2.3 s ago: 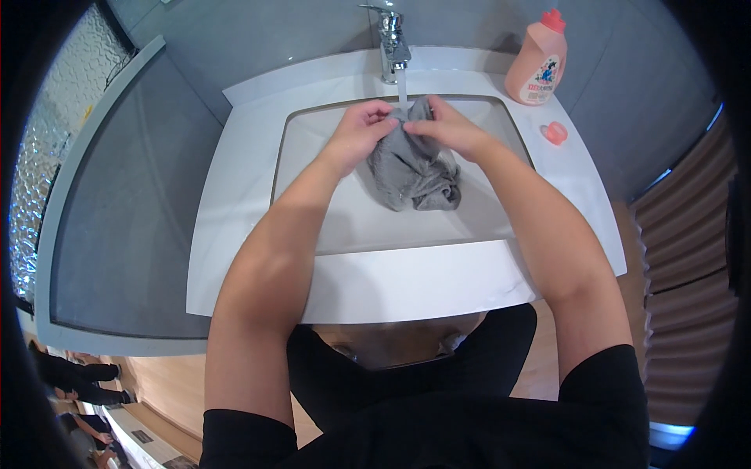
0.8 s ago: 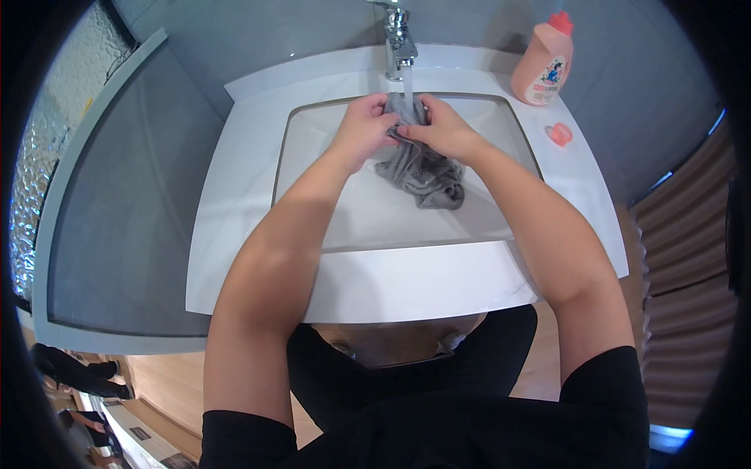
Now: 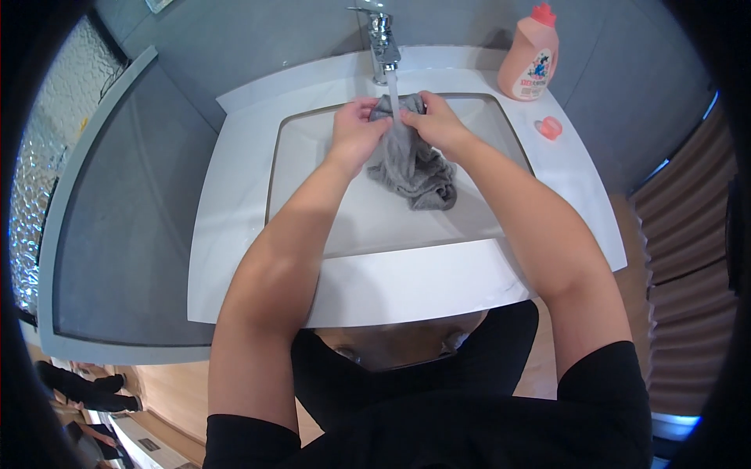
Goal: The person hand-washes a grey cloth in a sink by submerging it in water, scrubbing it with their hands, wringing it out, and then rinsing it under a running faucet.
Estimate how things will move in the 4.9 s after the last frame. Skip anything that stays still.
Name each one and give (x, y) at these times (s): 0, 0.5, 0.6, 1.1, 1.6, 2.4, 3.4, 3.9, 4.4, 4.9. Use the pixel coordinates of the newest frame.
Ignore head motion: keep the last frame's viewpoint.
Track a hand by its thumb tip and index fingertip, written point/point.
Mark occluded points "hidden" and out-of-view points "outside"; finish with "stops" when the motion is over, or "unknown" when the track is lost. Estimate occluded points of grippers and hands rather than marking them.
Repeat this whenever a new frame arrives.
grey cloth: (410, 158) (409, 135) (409, 133) (407, 165) (403, 161) (416, 144) (417, 165) (409, 148) (399, 167) (409, 146)
left hand: (391, 125)/(383, 99) (422, 154)/(420, 134) (416, 147)/(415, 133) (388, 138)/(387, 126) (392, 135)/(391, 110) (386, 127)/(390, 115) (399, 154)/(400, 118) (384, 127)/(388, 117) (395, 132)/(391, 116) (405, 155)/(405, 132)
right hand: (397, 114)/(405, 105) (428, 73)/(403, 73) (436, 69)/(411, 70) (419, 130)/(425, 127) (407, 137)/(407, 131) (439, 110)/(431, 105) (405, 138)/(401, 130) (426, 109)/(419, 104) (396, 149)/(392, 105) (418, 106)/(406, 98)

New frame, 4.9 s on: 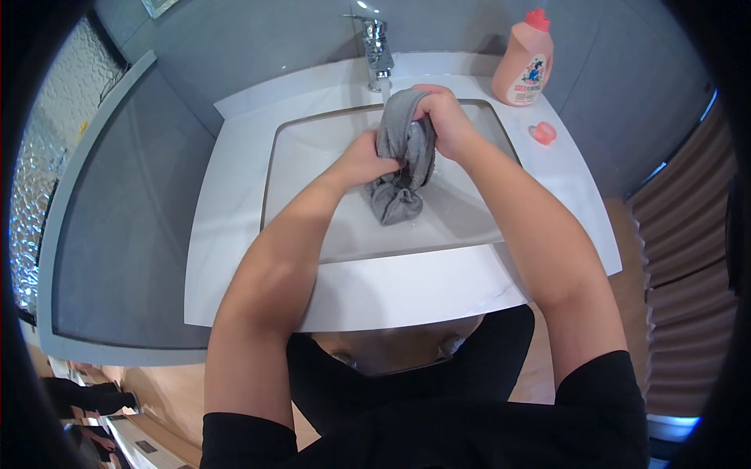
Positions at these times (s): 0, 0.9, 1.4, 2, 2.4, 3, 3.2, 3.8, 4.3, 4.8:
grey cloth: (402, 152) (399, 164) (398, 148) (410, 154) (412, 147) (411, 164) (415, 170) (406, 173) (407, 192) (398, 142)
left hand: (399, 161)/(399, 139) (392, 146)/(388, 122) (379, 134)/(385, 125) (390, 147)/(388, 128) (398, 139)/(397, 131) (365, 140)/(370, 130) (369, 151)/(373, 139) (374, 192)/(377, 158) (385, 200)/(391, 176) (370, 130)/(390, 119)
right hand: (411, 113)/(400, 105) (398, 131)/(395, 121) (413, 123)/(405, 109) (405, 125)/(399, 117) (405, 115)/(398, 100) (412, 148)/(415, 136) (422, 147)/(427, 133) (412, 194)/(403, 150) (418, 207)/(406, 178) (409, 120)/(395, 130)

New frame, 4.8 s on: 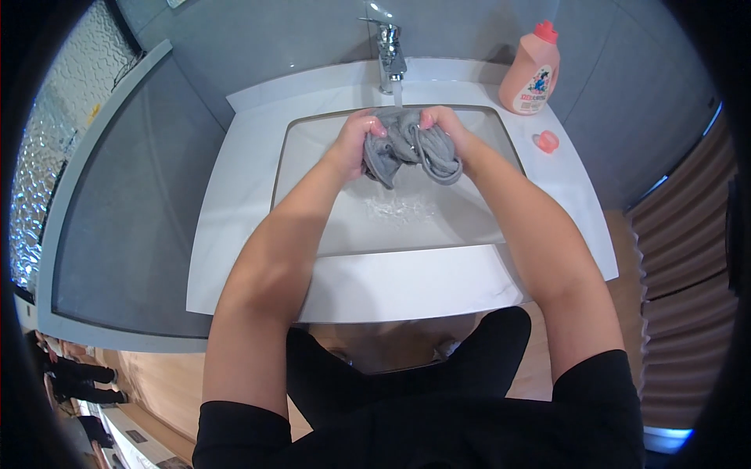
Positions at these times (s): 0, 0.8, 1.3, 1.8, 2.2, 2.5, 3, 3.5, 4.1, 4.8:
grey cloth: (408, 143) (398, 130) (411, 128) (405, 125) (404, 126) (405, 126) (407, 142) (406, 177) (400, 154) (400, 184)
left hand: (382, 130)/(402, 120) (384, 116)/(380, 102) (426, 131)/(405, 100) (414, 118)/(394, 102) (413, 119)/(396, 104) (413, 117)/(397, 105) (392, 142)/(380, 124) (389, 201)/(390, 154) (348, 162)/(355, 143) (397, 212)/(405, 183)
right hand: (420, 123)/(405, 131) (420, 95)/(390, 120) (430, 99)/(398, 120) (415, 111)/(394, 120) (418, 114)/(400, 123) (418, 111)/(409, 121) (424, 116)/(440, 122) (417, 184)/(418, 155) (449, 167)/(446, 145) (429, 213)/(414, 178)

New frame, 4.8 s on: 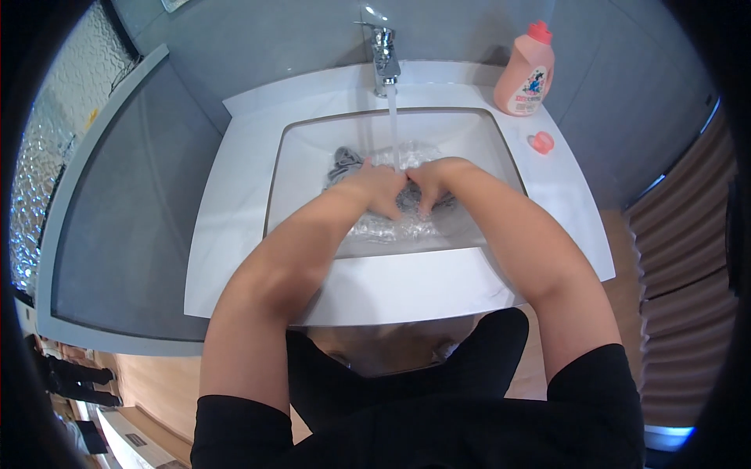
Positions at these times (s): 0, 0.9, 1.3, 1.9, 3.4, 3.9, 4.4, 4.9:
grey cloth: (397, 188) (388, 156) (394, 183) (401, 185) (378, 178) (382, 183) (403, 160) (385, 177)
left hand: (394, 216)/(401, 186) (378, 158)/(388, 130) (387, 206)/(389, 168) (381, 183)/(389, 171) (339, 53)/(346, 2) (361, 132)/(357, 93) (357, 187)/(371, 155) (349, 190)/(365, 154)
right hand: (425, 215)/(410, 181) (416, 157)/(420, 137) (415, 202)/(400, 164) (412, 203)/(417, 184) (418, 206)/(412, 166) (427, 212)/(426, 178) (449, 144)/(445, 134) (436, 196)/(417, 159)

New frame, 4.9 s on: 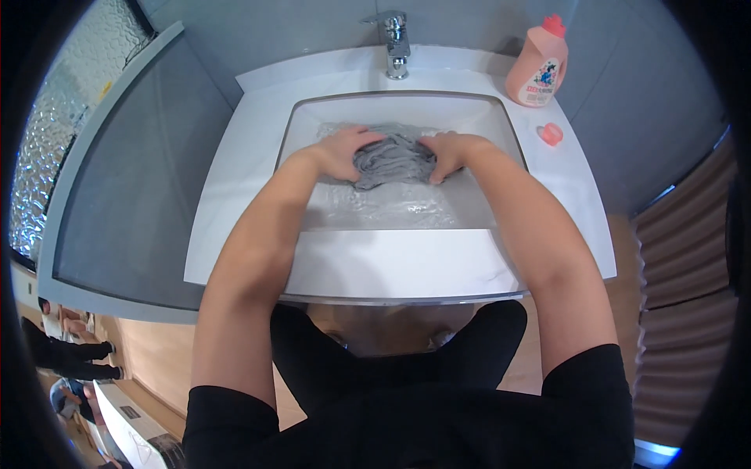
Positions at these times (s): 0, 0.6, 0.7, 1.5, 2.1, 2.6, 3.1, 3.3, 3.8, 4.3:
grey cloth: (393, 158) (407, 152) (403, 147) (399, 97) (401, 141) (401, 156) (402, 177) (402, 191) (401, 172) (397, 191)
left hand: (357, 169)/(375, 134) (363, 157)/(373, 140) (356, 147)/(368, 133) (347, 112)/(351, 90) (360, 152)/(377, 128) (384, 177)/(391, 137) (376, 186)/(377, 172) (376, 197)/(368, 190) (375, 176)/(372, 186) (377, 196)/(366, 198)
right hand: (443, 180)/(426, 143) (443, 159)/(443, 143) (442, 143)/(442, 133) (451, 98)/(440, 76) (441, 145)/(434, 125) (414, 179)/(415, 140) (427, 196)/(425, 179) (426, 200)/(431, 196) (430, 171)/(433, 182) (420, 194)/(431, 198)

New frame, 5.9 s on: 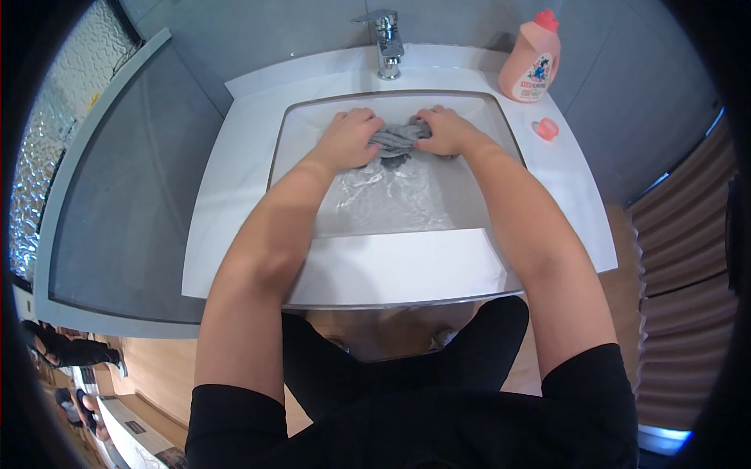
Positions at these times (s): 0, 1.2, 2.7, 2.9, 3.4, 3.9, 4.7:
grey cloth: (395, 140) (395, 174) (387, 129) (393, 139) (395, 161) (396, 201) (393, 138)
left hand: (376, 148)/(381, 126) (372, 193)/(377, 167) (360, 142)/(364, 116) (369, 156)/(378, 127) (379, 183)/(388, 150) (379, 211)/(375, 205) (374, 148)/(373, 132)
right hand: (420, 146)/(418, 121) (425, 194)/(415, 164) (423, 142)/(415, 123) (419, 153)/(407, 127) (418, 187)/(404, 150) (420, 212)/(419, 199) (412, 140)/(409, 132)

